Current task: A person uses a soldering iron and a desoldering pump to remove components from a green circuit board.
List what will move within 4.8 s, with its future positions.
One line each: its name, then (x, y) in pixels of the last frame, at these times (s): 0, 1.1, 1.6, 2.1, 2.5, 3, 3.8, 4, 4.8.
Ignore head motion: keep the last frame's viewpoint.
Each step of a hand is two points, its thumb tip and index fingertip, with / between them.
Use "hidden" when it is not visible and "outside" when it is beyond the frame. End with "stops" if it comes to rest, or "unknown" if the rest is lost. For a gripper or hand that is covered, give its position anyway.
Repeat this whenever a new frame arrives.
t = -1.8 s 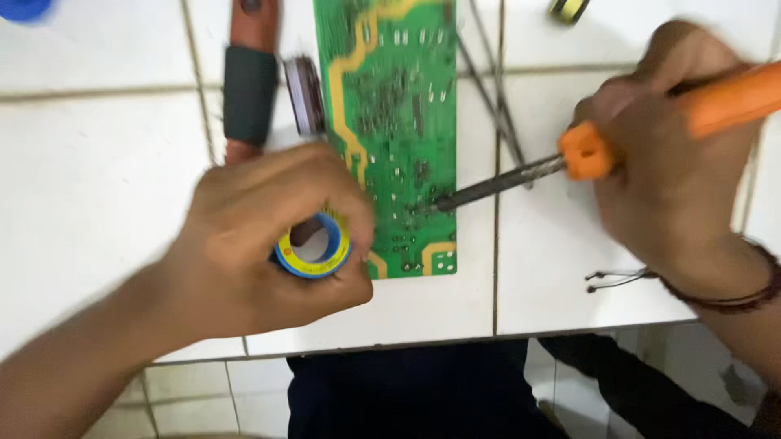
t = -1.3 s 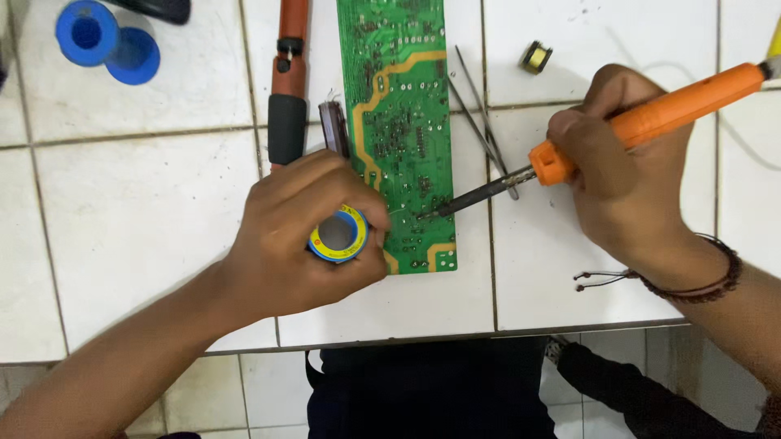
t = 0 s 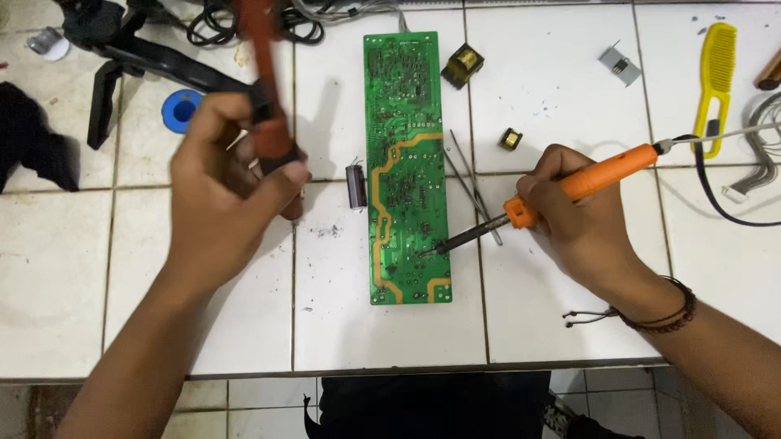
orange soldering iron: (552, 200) (540, 210) (542, 224) (544, 230) (539, 231) (542, 231) (599, 183) (583, 194) (555, 199)
red and black desoldering pump: (269, 122) (338, 377) (332, 357) (337, 357) (336, 360) (338, 359) (293, 369) (229, 326) (235, 227)
left hand: (304, 171)/(262, 129) (343, 428)/(340, 406) (346, 384)/(341, 370) (355, 389)/(349, 371) (354, 385)/(344, 370) (355, 383)/(349, 367) outside/(298, 397) (220, 329)/(253, 345) (202, 228)/(243, 229)
right hand: (527, 193)/(551, 208) (515, 192)/(550, 216) (513, 205)/(554, 231) (517, 210)/(551, 233) (512, 210)/(548, 234) (516, 210)/(552, 236) (587, 164)/(618, 195) (560, 172)/(603, 206) (547, 176)/(563, 198)

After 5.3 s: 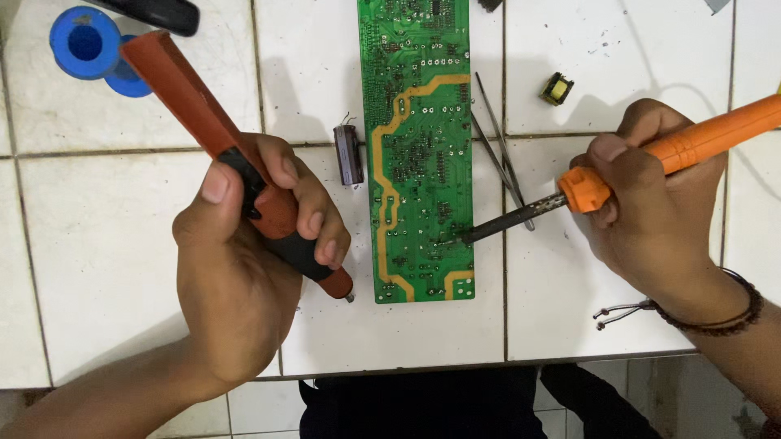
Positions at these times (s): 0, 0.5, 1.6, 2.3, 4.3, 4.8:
orange soldering iron: (622, 176) (621, 175) (607, 173) (606, 170) hidden (555, 171)
red and black desoldering pump: (262, 201) (268, 199) (185, 227) (309, 426) (424, 346) (374, 360)
left hand: (227, 177)/(288, 195) (237, 176)/(294, 193) (204, 269)/(182, 191) outside/(305, 428) (396, 398)/(438, 402) (376, 410)/(356, 436)
right hand: (602, 149)/(643, 184) (599, 148)/(634, 180) (580, 144)/(623, 183) (573, 140)/(627, 190) unknown

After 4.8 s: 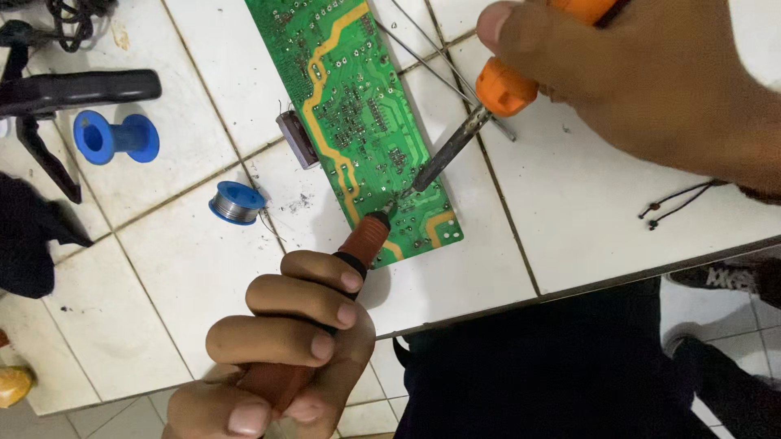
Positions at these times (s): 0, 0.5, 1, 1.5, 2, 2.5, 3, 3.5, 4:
orange soldering iron: (519, 71) (521, 69) (523, 70) (527, 69) outside outside outside outside outside
red and black desoldering pump: (299, 348) (311, 353) (316, 366) (330, 356) (281, 292) (64, 344) (40, 246) (104, 146) (205, 143)
left hand: (316, 392)/(268, 422) (327, 396)/(279, 418) (338, 390)/(291, 420) (358, 329)/(317, 412) (347, 310)/(332, 252) (72, 361)/(155, 355) outside/(76, 277) outside/(76, 123) (164, 104)/(178, 67)
right hand: (488, 10)/(580, 73) (495, 10)/(569, 82) (490, 17)/(533, 93) (494, 20)/(537, 81) outside outside outside/(559, 5) outside outside

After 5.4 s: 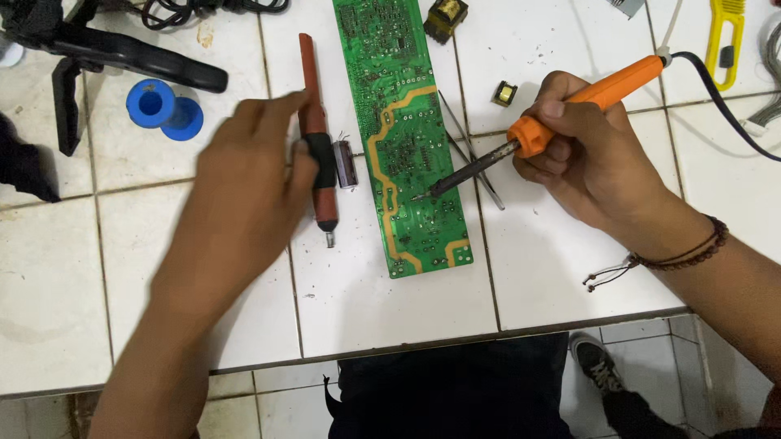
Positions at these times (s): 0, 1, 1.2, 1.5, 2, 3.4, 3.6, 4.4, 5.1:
orange soldering iron: (549, 126) (567, 113) (566, 123) (563, 131) (561, 137) (556, 150) (558, 153) (564, 169) (564, 168)
blue solder wire spool with yellow label: hidden (352, 185) (365, 198) (376, 291) (372, 230) (402, 269) (399, 269) (404, 266) (411, 262)
left hand: (299, 156)/(309, 100) (399, 199)/(344, 200) (407, 194)/(353, 206) (390, 285)/(360, 292) (395, 240)/(359, 249) (413, 264)/(376, 272) (411, 263)/(372, 273) (409, 254)/(378, 269) (410, 252)/(381, 268)
right hand: (543, 112)/(557, 130) (557, 93)/(588, 129) (551, 100)/(581, 124) (542, 109)/(582, 137) (538, 114)/(590, 140) (524, 138)/(572, 157) (525, 142)/(572, 162) (530, 151)/(566, 173) (530, 152)/(562, 174)

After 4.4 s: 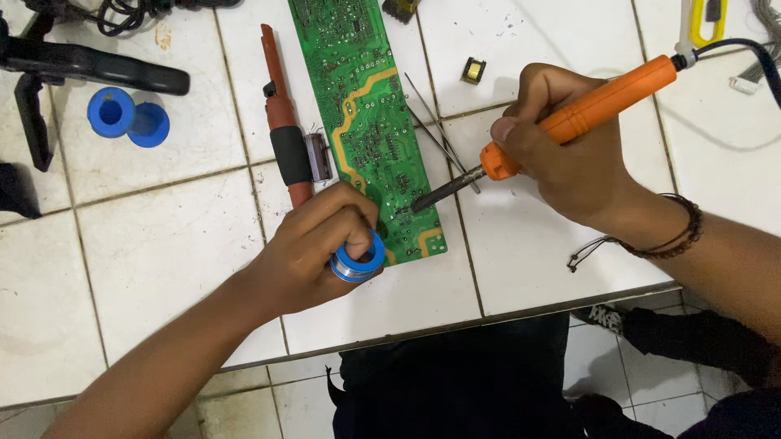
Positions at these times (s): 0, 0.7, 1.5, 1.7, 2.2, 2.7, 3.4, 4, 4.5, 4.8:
orange soldering iron: (535, 141) (534, 141) (534, 145) (533, 143) (529, 133) (532, 133) (534, 125) (525, 127) (529, 142) (535, 142)
red and black desoldering pump: (283, 122) (283, 122) (283, 122) (283, 122) (283, 122) (292, 126) (256, 98) (110, 181) (230, 334) (250, 320)
blue solder wire spool with yellow label: (358, 256) (362, 252) (373, 248) (371, 249) (263, 167) (266, 186) stops
left hand: (380, 242)/(346, 260) (381, 240)/(348, 259) (384, 234)/(358, 256) (381, 230)/(355, 254) (267, 127)/(251, 163) (293, 126)/(273, 109) (256, 132)/(254, 90) (160, 245)/(123, 132) (264, 342)/(236, 333) (283, 328)/(257, 318)
right hand: (498, 126)/(537, 146) (499, 127)/(532, 147) (493, 127)/(535, 150) (494, 124)/(536, 147) (494, 118)/(538, 135) (505, 129)/(548, 137) (502, 114)/(548, 134) (495, 113)/(543, 131) (500, 128)/(540, 142) (509, 130)/(546, 141)

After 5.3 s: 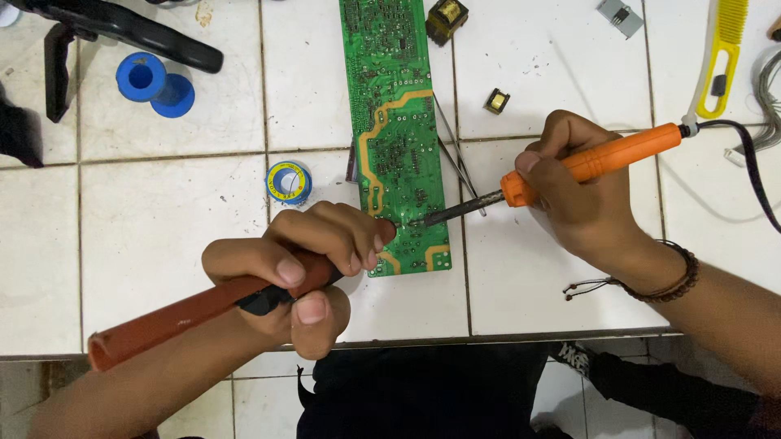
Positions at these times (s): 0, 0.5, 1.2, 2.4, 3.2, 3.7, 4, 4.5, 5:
orange soldering iron: (547, 178) (544, 178) (543, 180) (547, 182) (562, 153) (553, 136) (557, 121) (578, 107) (621, 76)
red and black desoldering pump: (271, 283) (279, 275) (285, 287) (319, 291) (207, 191) (193, 123) (86, 101) (87, 54) (131, 83)
left hand: (316, 300)/(283, 281) (314, 291)/(283, 272) (323, 301)/(291, 289) (355, 303)/(329, 283) (154, 271)/(253, 226) (145, 117)/(166, 147) (6, 64)/(22, 100) (38, 25)/(57, 30) (80, 35)/(100, 38)
right hand: (527, 160)/(562, 178) (523, 162)/(562, 177) (522, 160)/(560, 180) (519, 163)/(561, 189) (553, 124)/(580, 158) (546, 121)/(571, 142) (553, 102)/(581, 134) (574, 88)/(596, 131) (643, 44)/(639, 102)

